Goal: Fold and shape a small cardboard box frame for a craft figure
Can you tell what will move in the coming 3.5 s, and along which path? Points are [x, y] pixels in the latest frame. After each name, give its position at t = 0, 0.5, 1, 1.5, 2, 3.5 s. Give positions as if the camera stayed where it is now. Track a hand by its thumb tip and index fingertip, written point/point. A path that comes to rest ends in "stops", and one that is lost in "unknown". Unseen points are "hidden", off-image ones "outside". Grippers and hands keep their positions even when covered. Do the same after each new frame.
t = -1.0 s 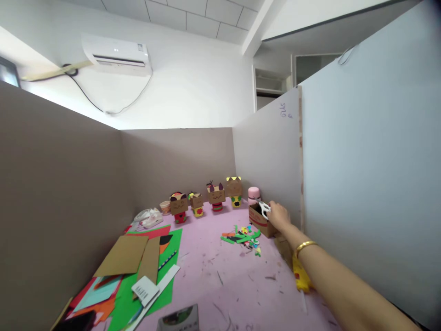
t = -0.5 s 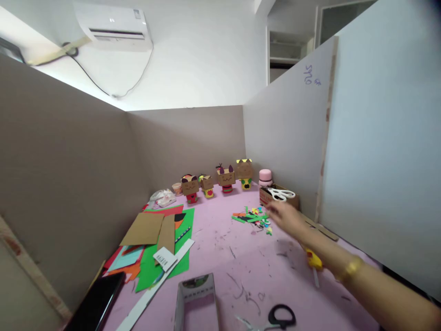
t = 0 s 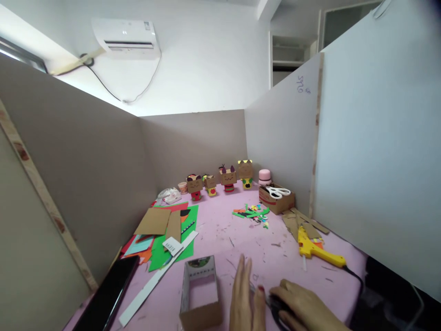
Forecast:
black-handled scissors: [271, 303] [307, 282] [313, 279] [310, 278] [311, 290] [281, 276]
right hand: [286, 315]/[271, 299] [311, 286]/[303, 278] [319, 284]/[310, 278] [315, 283]/[310, 278] [312, 291]/[309, 280] [288, 283]/[281, 280]

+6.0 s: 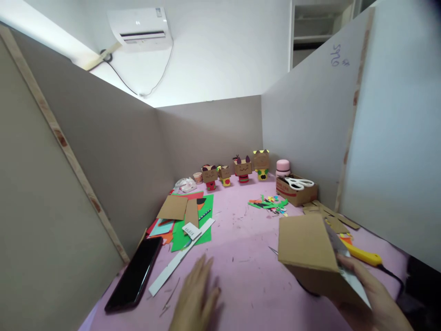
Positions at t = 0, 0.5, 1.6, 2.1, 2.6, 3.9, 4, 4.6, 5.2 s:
open cardboard box frame: [318, 258] hidden [277, 306] [281, 316] [287, 327] [258, 286] [264, 293] [274, 303] [268, 296]
left hand: [219, 295]/[220, 274] [228, 252]/[225, 242] [243, 307]/[234, 256] unknown

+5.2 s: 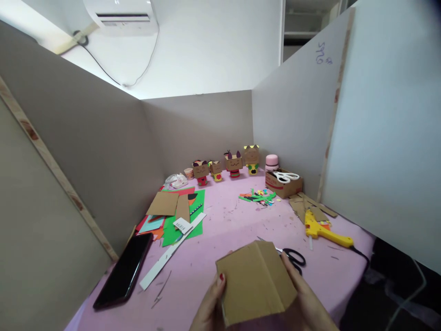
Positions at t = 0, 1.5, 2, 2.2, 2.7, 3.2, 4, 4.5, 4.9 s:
open cardboard box frame: [256, 283] [241, 276] [244, 274] [244, 274] [252, 286] [258, 297] [269, 306] [267, 310] [266, 310]
left hand: [224, 274]/[233, 258] [210, 264]/[213, 250] [213, 260]/[217, 247] [210, 261]/[215, 246] [231, 294]/[221, 255] [234, 327]/[221, 258] outside/[238, 270] [236, 287]/[231, 284] [238, 292]/[230, 266]
right hand: [280, 251]/[251, 260] [281, 255]/[265, 241] [269, 259]/[259, 242] [270, 258]/[259, 242] [276, 267]/[264, 245] [284, 326]/[277, 285] outside/[285, 266] outside/[276, 265] outside/[277, 265]

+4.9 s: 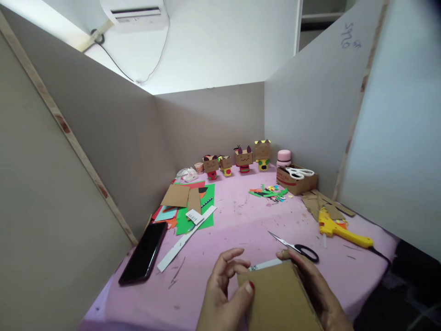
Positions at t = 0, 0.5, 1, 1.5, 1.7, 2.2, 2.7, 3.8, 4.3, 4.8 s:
open cardboard box frame: [278, 297] [278, 297] [279, 296] [278, 296] [266, 278] [273, 284] [262, 270] [260, 268] [259, 269] [261, 263]
left hand: [252, 278]/[242, 254] [257, 290]/[242, 244] [254, 287]/[237, 239] [247, 273]/[236, 239] [241, 270]/[238, 246] [269, 320]/[232, 247] [216, 260]/[217, 241] [226, 247]/[234, 235] [228, 245]/[235, 234] [234, 231]/[246, 232]
right hand: [298, 324]/[289, 257] [298, 326]/[290, 257] [301, 322]/[291, 255] [286, 306]/[288, 251] [274, 300]/[280, 246] [288, 308]/[288, 243] [291, 265]/[285, 236] [282, 246]/[270, 233] [281, 243]/[269, 233] [276, 228]/[261, 226]

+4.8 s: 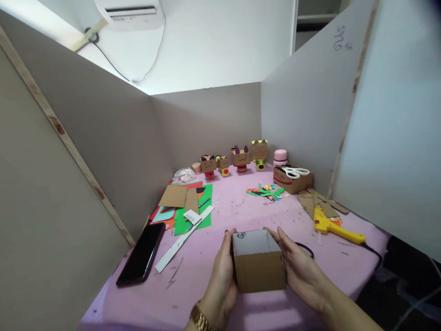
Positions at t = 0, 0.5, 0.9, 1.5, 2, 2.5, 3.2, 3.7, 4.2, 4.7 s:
open cardboard box frame: [258, 261] [257, 260] [257, 276] [255, 266] [260, 272] [256, 269] [256, 265] stops
left hand: [231, 230]/[243, 231] [235, 240]/[236, 226] [229, 255]/[222, 235] [231, 249]/[236, 238] [231, 261]/[232, 238] [229, 247]/[227, 234] [225, 246]/[226, 234] [229, 242]/[230, 228] [222, 244]/[225, 230] [241, 259]/[224, 231]
right hand: [272, 227]/[258, 225] [276, 237]/[266, 228] [282, 251]/[273, 237] [276, 248]/[265, 234] [278, 255]/[269, 235] [272, 237]/[260, 230] [276, 236]/[263, 228] [272, 235]/[263, 223] [275, 237]/[263, 225] [268, 260]/[263, 231]

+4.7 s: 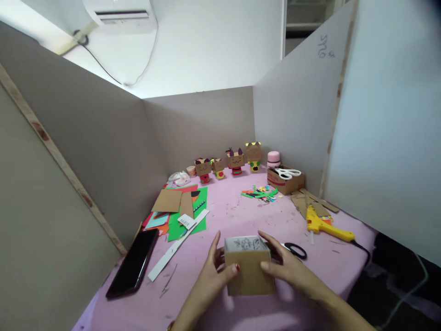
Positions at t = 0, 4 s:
open cardboard box frame: [249, 266] [221, 191]
left hand: [235, 263]/[219, 235] [214, 185]/[205, 184]
right hand: [262, 262]/[257, 233] [253, 190]/[249, 188]

